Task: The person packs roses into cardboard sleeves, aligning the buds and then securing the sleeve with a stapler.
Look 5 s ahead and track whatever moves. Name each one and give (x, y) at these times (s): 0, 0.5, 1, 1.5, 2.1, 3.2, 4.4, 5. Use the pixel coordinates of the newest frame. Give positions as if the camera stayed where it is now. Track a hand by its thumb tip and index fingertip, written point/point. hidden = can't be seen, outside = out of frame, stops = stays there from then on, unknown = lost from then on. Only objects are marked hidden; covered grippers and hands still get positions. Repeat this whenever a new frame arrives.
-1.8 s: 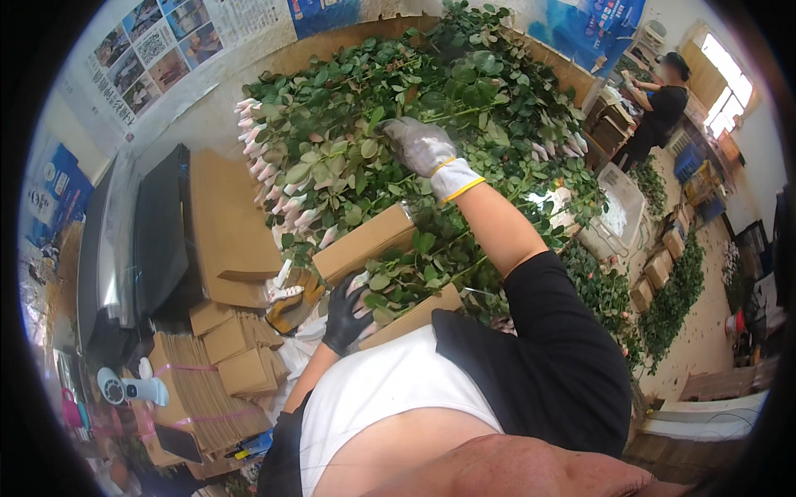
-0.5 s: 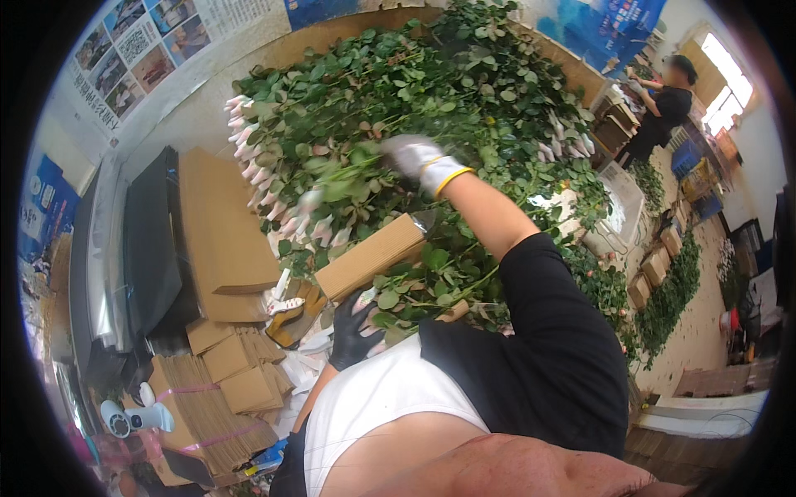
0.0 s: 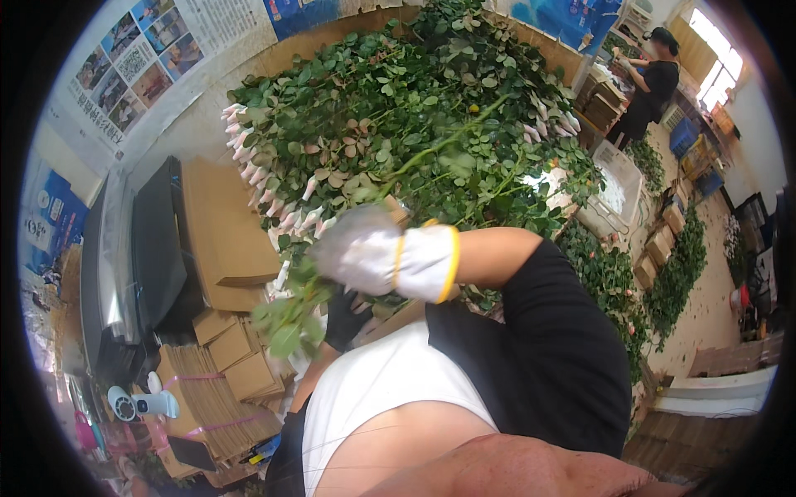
pink rose with leafy stem: (286, 321) (353, 285) (389, 294) (397, 295) (398, 296) (390, 299) (379, 306) (379, 308)
pink rose with leafy stem: hidden hidden (360, 277) (369, 276) (340, 200) stops
pink rose with leafy stem: hidden hidden hidden (338, 298) (338, 298) (338, 298) (359, 272) (355, 279)
left hand: (363, 298)/(360, 284) (377, 303)/(360, 274) (381, 305)/(369, 281) (360, 290)/(356, 286) (290, 341)/(285, 335) (382, 335)/(369, 301) (387, 324)/(376, 301) (388, 320)/(379, 298)
right hand: (337, 263)/(335, 256) (378, 276)/(368, 264) (400, 295)/(370, 283) (405, 297)/(375, 284) (406, 294)/(380, 284) (404, 290)/(377, 284) (398, 271)/(392, 269) (406, 243)/(399, 241)

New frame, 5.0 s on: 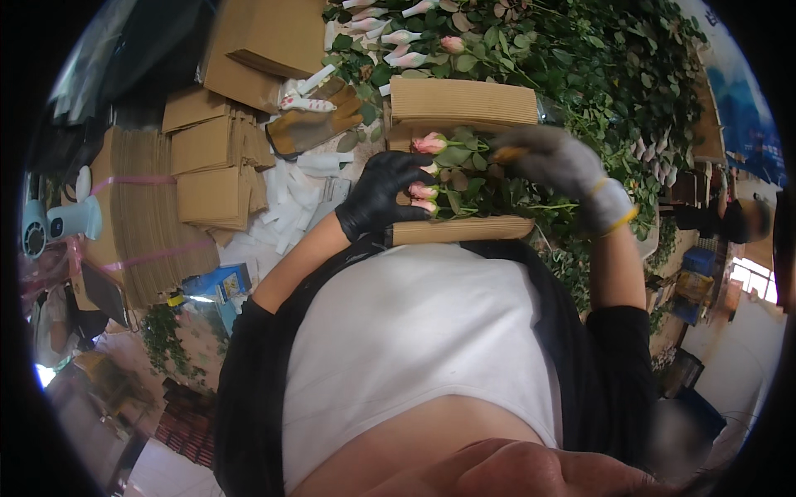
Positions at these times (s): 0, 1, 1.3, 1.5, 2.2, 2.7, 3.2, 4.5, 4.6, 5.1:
pink rose with leafy stem: (423, 190) (429, 187) (427, 184) (426, 177) (422, 160) (429, 174) (425, 175) (412, 195) (412, 195) hidden
pink rose with leafy stem: (453, 45) (453, 45) (453, 45) (453, 45) (508, 75) (425, 135) (422, 137) (409, 160) (409, 160) hidden
pink rose with leafy stem: (432, 144) (432, 144) (422, 151) (421, 151) (421, 156) (422, 158) (424, 160) (411, 178) (411, 178) hidden
small cardboard insert: hidden hidden hidden hidden hidden (211, 193) (211, 193) (207, 200) (234, 179) (438, 173)
left hand: (423, 209)/(432, 179) (424, 201)/(429, 173) (418, 203)/(420, 172) (421, 203)/(426, 172) (415, 189)/(426, 158) (418, 180)/(427, 151) (422, 180)/(429, 148) (233, 208)/(221, 186) (251, 207)/(242, 182) (432, 212)/(448, 158)
right hand: (517, 153)/(507, 142) (456, 197)/(455, 193) (451, 163)/(453, 156) (455, 176)/(451, 160) (536, 98)/(525, 88) (464, 161)/(450, 134) (457, 165)/(437, 135) (508, 223)/(498, 179) (492, 219)/(496, 162) (463, 157)/(471, 155)

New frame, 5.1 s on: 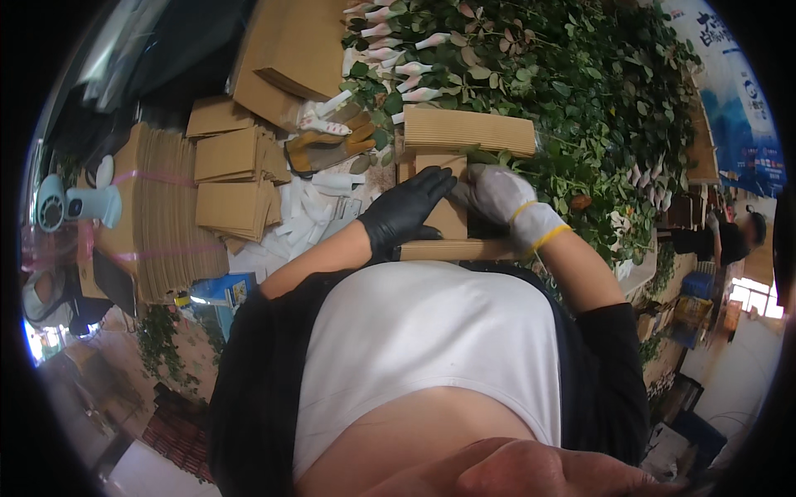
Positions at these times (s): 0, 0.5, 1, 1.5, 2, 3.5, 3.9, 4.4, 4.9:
corrugated cardboard sleeve: (466, 184) (466, 200) (460, 203) (458, 187) (459, 185) (461, 189) (461, 199) (453, 190) (451, 188)
silver stapler: hidden hidden hidden hidden hidden (387, 211) (394, 207) (390, 243) (394, 240)
left hand: (435, 232)/(450, 183) (420, 220)/(448, 176) (413, 211)/(434, 190) (399, 193)/(430, 143) (431, 207)/(444, 178) (366, 255)/(370, 199) (376, 234)/(374, 212) (387, 266)/(370, 228) (369, 236)/(375, 216)
right hand: (464, 182)/(471, 180) (474, 129)/(472, 118) (468, 256)/(466, 221) (433, 189)/(428, 173) (579, 204)/(585, 177) (433, 179)/(437, 165) (432, 184)/(434, 167) (435, 181)/(434, 160) (439, 175)/(437, 158)

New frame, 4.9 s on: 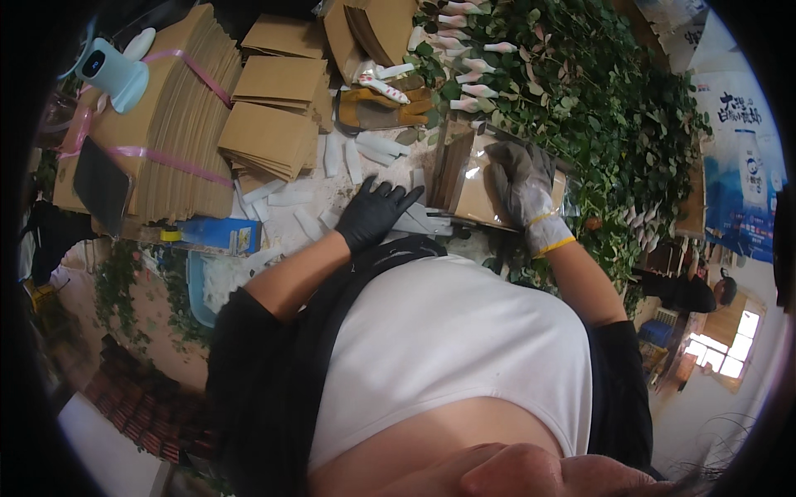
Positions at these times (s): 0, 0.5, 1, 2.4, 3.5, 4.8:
silver stapler: (420, 221) (423, 146) (445, 134) (600, 215) (380, 188) (380, 188)
left hand: (399, 211)/(411, 192) (393, 153)/(416, 135) (457, 160)/(456, 146) (461, 135)/(449, 100) (292, 184)/(254, 179) (391, 247)/(403, 215)
right hand: (496, 167)/(498, 151) (490, 175)/(491, 158) (493, 170)/(491, 148) (599, 233)/(599, 202) (411, 251)/(413, 244) (450, 263)/(446, 260)

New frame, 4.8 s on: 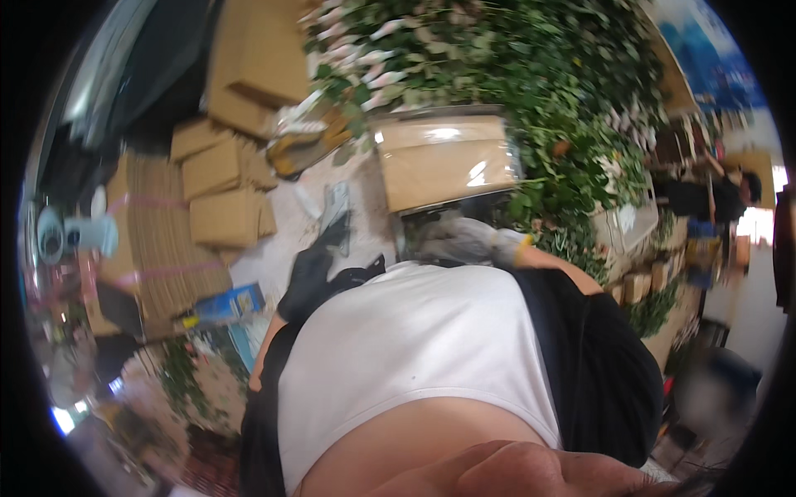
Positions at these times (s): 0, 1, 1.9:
left hand: (349, 264)/(350, 232) (416, 88)/(412, 75) (268, 293)/(269, 283)
right hand: (424, 254)/(424, 252) (484, 211)/(489, 211) (282, 294)/(293, 296)

